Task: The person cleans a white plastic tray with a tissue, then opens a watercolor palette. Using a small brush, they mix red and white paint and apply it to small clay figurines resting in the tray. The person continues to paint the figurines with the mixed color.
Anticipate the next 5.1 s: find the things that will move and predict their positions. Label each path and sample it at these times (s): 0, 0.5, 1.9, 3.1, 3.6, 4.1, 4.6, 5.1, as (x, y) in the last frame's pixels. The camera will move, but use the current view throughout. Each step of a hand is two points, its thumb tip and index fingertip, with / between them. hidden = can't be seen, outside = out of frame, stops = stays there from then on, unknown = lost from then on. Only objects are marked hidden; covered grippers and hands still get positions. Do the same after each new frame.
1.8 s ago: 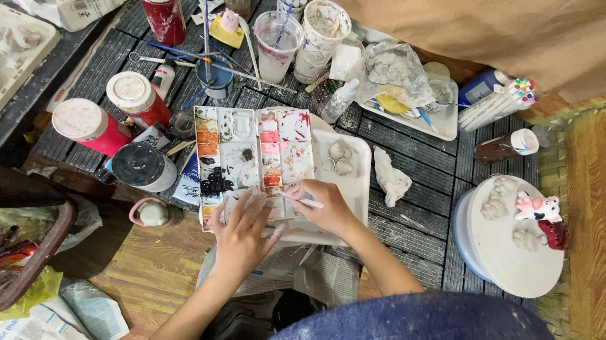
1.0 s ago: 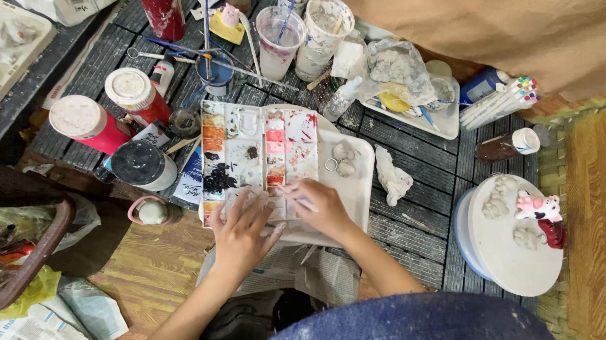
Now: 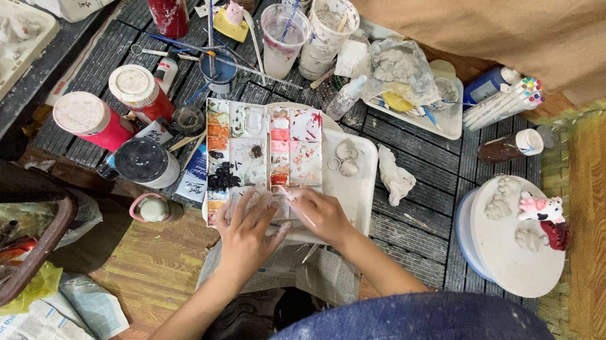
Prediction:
thin white-handled tool: (297, 206) (303, 206) (299, 205) (312, 171) (309, 173) (308, 173) (306, 176) (296, 195)
left hand: (284, 227)/(272, 208) (284, 225)/(272, 208) (282, 223)/(271, 204) (273, 215)/(268, 203) (259, 199)/(263, 190) (258, 192)/(262, 181) (320, 235)/(323, 230) (271, 222)/(261, 201)
right hand: (288, 213)/(292, 203) (291, 204)/(301, 205) (295, 203)/(297, 201) (297, 174)/(307, 172) (295, 174)/(302, 172) (295, 175)/(302, 173) (292, 180)/(299, 177) (290, 201)/(291, 197)

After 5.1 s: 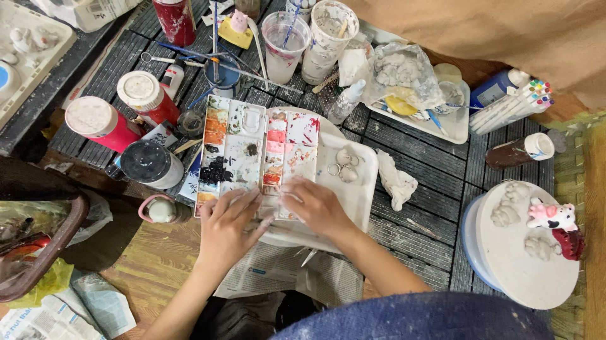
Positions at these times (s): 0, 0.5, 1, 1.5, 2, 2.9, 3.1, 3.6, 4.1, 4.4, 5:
white watercolor palette: (259, 159) (256, 160) (265, 166) (263, 162) (263, 162) (264, 160) (264, 161) (264, 161) (266, 159) (267, 159) (270, 163)
thin white-handled tool: (292, 195) (288, 196) (287, 189) (313, 211) (332, 198) (306, 197) (306, 198) (340, 193) (355, 202) (350, 200) (316, 208)
left hand: (267, 222)/(257, 201) (270, 226)/(258, 204) (271, 223)/(262, 205) (278, 204)/(280, 187) (298, 229)/(306, 215) (265, 198)/(264, 191) (264, 190)/(260, 185) (291, 216)/(292, 209) (269, 200)/(283, 190) (269, 198)/(275, 194) (276, 197)/(278, 183)
right hand: (286, 201)/(287, 197) (284, 207)/(291, 210) (286, 193)/(291, 195) (300, 211)/(312, 209) (319, 199)/(324, 192) (299, 202)/(304, 195) (299, 203)/(305, 196) (322, 194)/(327, 189) (342, 205)/(348, 198) (337, 202)/(343, 196) (306, 209)/(309, 204)

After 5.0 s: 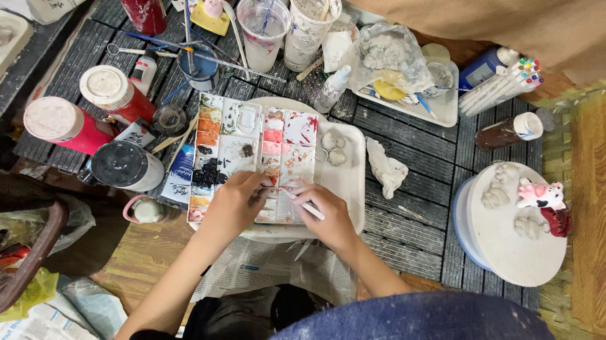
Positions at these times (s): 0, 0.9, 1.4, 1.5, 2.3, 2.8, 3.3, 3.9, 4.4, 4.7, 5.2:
thin white-handled tool: (306, 205) (317, 199) (306, 206) (310, 204) (317, 197) (350, 205) (386, 216) (289, 196) (290, 197) (295, 188) (291, 198)
left hand: (264, 195)/(265, 180) (270, 196)/(269, 181) (270, 194)/(269, 180) (270, 195)/(269, 180) (266, 194)/(270, 185) (299, 203)/(302, 189) (317, 229)/(330, 217) (257, 224)/(253, 210) (260, 222)/(252, 211) stops
right hand: (296, 206)/(298, 201) (303, 200)/(309, 198) (299, 206)/(304, 203) (300, 206)/(305, 203) (306, 201)/(315, 200) (337, 205)/(348, 204) (371, 212)/(379, 211) (281, 200)/(283, 193) (278, 195)/(289, 197) (285, 188)/(292, 191) (282, 195)/(286, 194)

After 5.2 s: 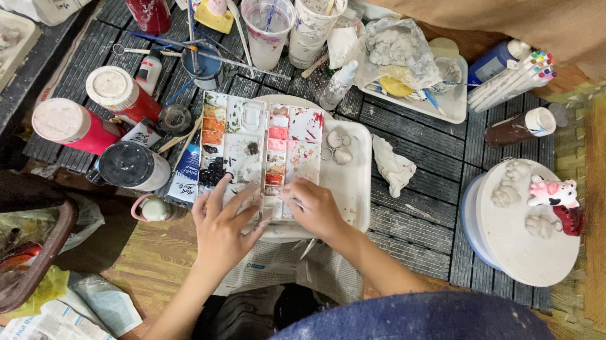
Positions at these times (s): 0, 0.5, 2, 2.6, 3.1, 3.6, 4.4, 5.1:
thin white-handled tool: (294, 199) (296, 189) (310, 202) (357, 206) (301, 201) (307, 199) (314, 188) (313, 190)
crumpled white tissue: (393, 167) (393, 167) (393, 167) (381, 197) (383, 205) stops
left hand: (264, 222)/(256, 209) (264, 221)/(255, 208) (273, 217)/(272, 202) (323, 246)/(321, 234) (272, 242)/(257, 221) (273, 238)/(258, 227) (263, 212)/(267, 203) (262, 199)/(270, 188)
right hand: (285, 196)/(288, 195) (290, 192)/(291, 191) (296, 204)/(298, 205) (346, 207)/(349, 200) (289, 203)/(288, 198) (294, 203)/(298, 203) (304, 190)/(307, 190) (299, 192)/(304, 190)

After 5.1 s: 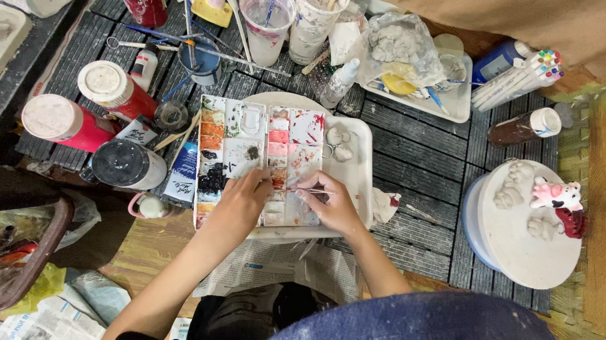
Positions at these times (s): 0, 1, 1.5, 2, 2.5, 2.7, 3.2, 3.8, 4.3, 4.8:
thin white-handled tool: (312, 191) (295, 187) (300, 183) (295, 182) (294, 179) (292, 176) (291, 175) (292, 181) (284, 175) (290, 173)
left hand: (260, 200)/(269, 189) (263, 189)/(264, 176) (263, 189)/(263, 177) (259, 196)/(265, 182) (236, 199)/(234, 195) (229, 198)/(226, 197) (232, 194)/(232, 189) (251, 205)/(254, 193) (242, 207)/(244, 195) (249, 210)/(247, 198)
right hand: (298, 193)/(303, 191) (284, 196)/(290, 192) (290, 190)/(293, 186) (286, 192)/(290, 188) (283, 191)/(286, 189) (278, 187)/(292, 189) (282, 183)/(285, 182) (278, 189)/(281, 187) (270, 184)/(271, 180) (279, 177)/(276, 178)

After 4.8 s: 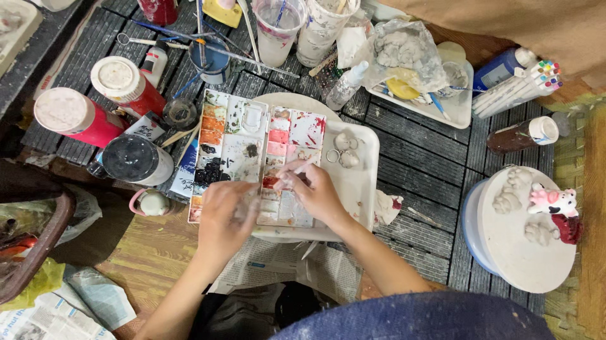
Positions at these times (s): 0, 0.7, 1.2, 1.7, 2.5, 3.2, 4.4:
thin white-handled tool: (295, 171) (389, 209) (344, 176) (327, 147) (324, 145) (320, 146) (318, 139)
left hand: (256, 206)/(254, 193) (342, 224)/(346, 219) (284, 211)/(269, 176) (285, 212)/(267, 177) (290, 219)/(263, 176) (289, 216)/(264, 175) (287, 213)/(262, 176)
right hand: (285, 175)/(282, 176) (379, 205)/(375, 204) (336, 178)/(335, 172) (318, 149)/(315, 145) (312, 147)/(311, 148) (305, 149)/(307, 147) (306, 141)/(308, 138)

